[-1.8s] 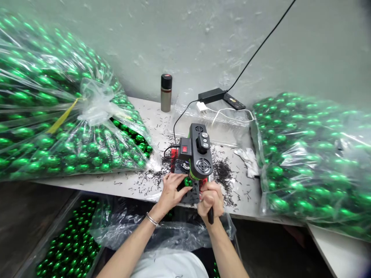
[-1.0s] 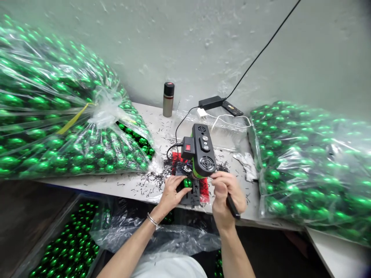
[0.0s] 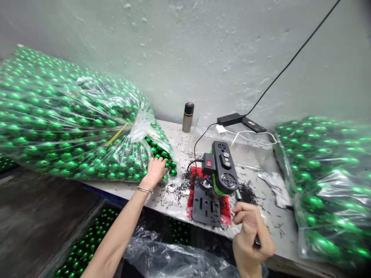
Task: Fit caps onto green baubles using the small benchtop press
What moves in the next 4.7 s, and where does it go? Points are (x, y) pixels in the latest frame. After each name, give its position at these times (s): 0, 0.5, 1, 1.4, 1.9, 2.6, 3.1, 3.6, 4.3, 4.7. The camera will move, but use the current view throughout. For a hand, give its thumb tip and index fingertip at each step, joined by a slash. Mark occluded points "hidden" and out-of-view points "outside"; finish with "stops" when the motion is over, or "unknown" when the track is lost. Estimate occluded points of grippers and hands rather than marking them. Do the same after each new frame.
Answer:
black press lever handle: (250, 228) (250, 227) (249, 230) (248, 231) (245, 235) (228, 228) (252, 228) (248, 229) (247, 232) (246, 233)
shiny green bauble: hidden (167, 163) (192, 196) (204, 198) (209, 202) (208, 202) (204, 230) hidden hidden hidden
shiny green bauble: hidden hidden hidden hidden hidden hidden hidden hidden (193, 195) (206, 198)
left hand: (170, 164)/(168, 164) (172, 165)/(170, 158) (192, 192)/(191, 187) (205, 201)/(204, 192) (211, 206)/(208, 196) (211, 205)/(208, 196) (202, 235)/(205, 218) (175, 172)/(176, 169) (194, 192)/(194, 186) (208, 203)/(206, 194)
right hand: (246, 215)/(236, 225) (244, 215)/(236, 225) (243, 216)/(234, 226) (242, 217)/(233, 226) (238, 222)/(229, 227) (227, 225)/(219, 226) (247, 213)/(239, 225) (242, 215)/(234, 227) (240, 217)/(233, 226) (238, 219)/(231, 226)

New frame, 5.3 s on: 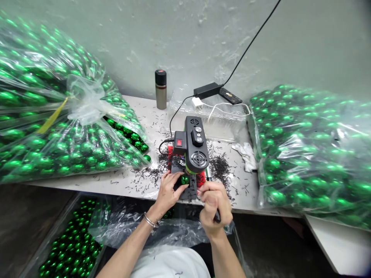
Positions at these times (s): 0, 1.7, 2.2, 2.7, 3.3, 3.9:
black press lever handle: (215, 208) (222, 194) (222, 194) (222, 194) (222, 194) (221, 197)
shiny green bauble: (147, 159) (147, 159) (148, 158) (146, 161) (176, 177) (180, 181)
left hand: (185, 183)/(184, 175) (140, 151)/(144, 152) (149, 162)/(149, 153) (146, 160)/(151, 157) (180, 178)/(177, 172) (182, 184)/(182, 176)

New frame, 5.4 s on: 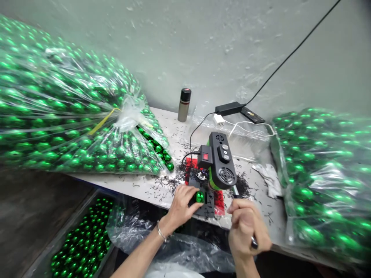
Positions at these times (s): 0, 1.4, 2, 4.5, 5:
black press lever handle: (248, 226) (239, 228) (238, 229) (250, 218) (250, 218)
shiny green bauble: hidden hidden hidden (176, 178) (185, 190)
left hand: (202, 205)/(201, 193) (202, 196)/(202, 186) (204, 197)/(202, 188) (180, 184)/(179, 172) (191, 201)/(187, 186)
right hand: (241, 214)/(231, 225) (234, 215)/(224, 221) (232, 218)/(222, 221) (214, 242)/(209, 231) (197, 214)/(197, 199)

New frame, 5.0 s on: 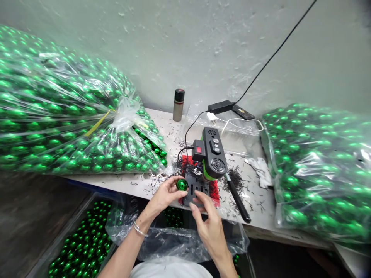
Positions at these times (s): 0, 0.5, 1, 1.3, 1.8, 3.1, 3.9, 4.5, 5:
black press lever handle: (239, 201) (239, 201) (239, 201) (239, 201) (239, 201) (239, 201) (226, 214) (217, 210) (239, 207)
shiny green bauble: (181, 185) (200, 212) (204, 221) (201, 222) (199, 216) (195, 186) (198, 187) (199, 187) (193, 191)
left hand: (188, 194)/(184, 181) (201, 224)/(203, 204) (202, 232)/(207, 211) (198, 235)/(206, 211) (199, 224)/(201, 208) (200, 187)/(195, 180) (200, 190)/(198, 181) (199, 191)/(198, 181) (194, 195)/(193, 185)
right hand: (194, 205)/(193, 192) (199, 217)/(203, 201) (200, 225)/(205, 211) (199, 224)/(203, 213) (200, 222)/(202, 206) (220, 221)/(216, 211) (222, 206)/(215, 211) (217, 210)/(209, 211) (234, 191)/(226, 205)

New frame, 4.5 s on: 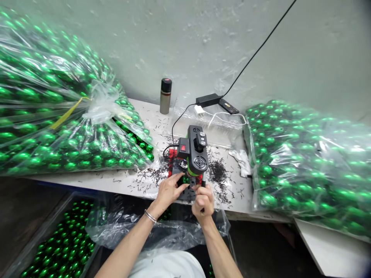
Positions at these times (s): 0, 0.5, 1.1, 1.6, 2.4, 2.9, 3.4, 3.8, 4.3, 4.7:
black press lever handle: (203, 202) (223, 198) (218, 199) (217, 199) (216, 199) (215, 201) (209, 204) (206, 203) (221, 199) (218, 199)
shiny green bauble: (186, 180) (180, 185) (160, 210) hidden hidden hidden hidden hidden hidden hidden
shiny green bauble: hidden hidden hidden (148, 158) (162, 171) (183, 179) (187, 180) (187, 179) (182, 181) (156, 196)
left hand: (186, 184)/(185, 175) (181, 189)/(180, 179) (165, 215)/(162, 203) (149, 152)/(151, 153) (165, 169)/(166, 165) (186, 181)/(183, 173) (187, 184)/(187, 175) (188, 184)/(188, 176) (185, 186)/(184, 177) (153, 158)/(155, 154)
right hand: (202, 201)/(195, 203) (218, 184)/(210, 197) (216, 189)/(207, 202) (212, 189)/(206, 202) (212, 190)/(206, 202) (210, 191)/(205, 202) (207, 199)/(200, 203) (206, 203)/(198, 204) (215, 190)/(208, 201) (214, 187)/(207, 201)

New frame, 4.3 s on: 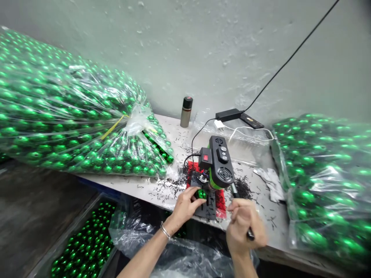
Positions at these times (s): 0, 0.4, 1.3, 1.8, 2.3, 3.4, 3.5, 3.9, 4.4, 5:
black press lever handle: (245, 221) (241, 220) (239, 221) (238, 223) (230, 224) (238, 222) (237, 222) (237, 222) (246, 218) (242, 221)
shiny green bauble: (201, 195) (175, 206) hidden hidden hidden hidden hidden hidden hidden hidden
shiny green bauble: hidden hidden (182, 177) (204, 192) (206, 193) (192, 244) (192, 244) hidden hidden hidden
shiny green bauble: hidden hidden hidden hidden hidden hidden (168, 161) (173, 166) (195, 187) (204, 196)
left hand: (203, 201)/(202, 191) (173, 168)/(175, 164) (180, 176)/(181, 170) (202, 198)/(201, 188) (206, 199)/(203, 190) (171, 166)/(175, 164) (172, 164)/(171, 165) (174, 165)/(176, 161) (197, 186)/(194, 181) (205, 198)/(204, 190)
right hand: (238, 210)/(229, 220) (236, 206)/(229, 221) (236, 209)/(228, 222) (233, 211)/(226, 222) (229, 221)/(218, 223) (237, 212)/(226, 222) (237, 211)/(226, 222) (236, 212)/(225, 222) (242, 204)/(233, 218) (237, 210)/(229, 222)

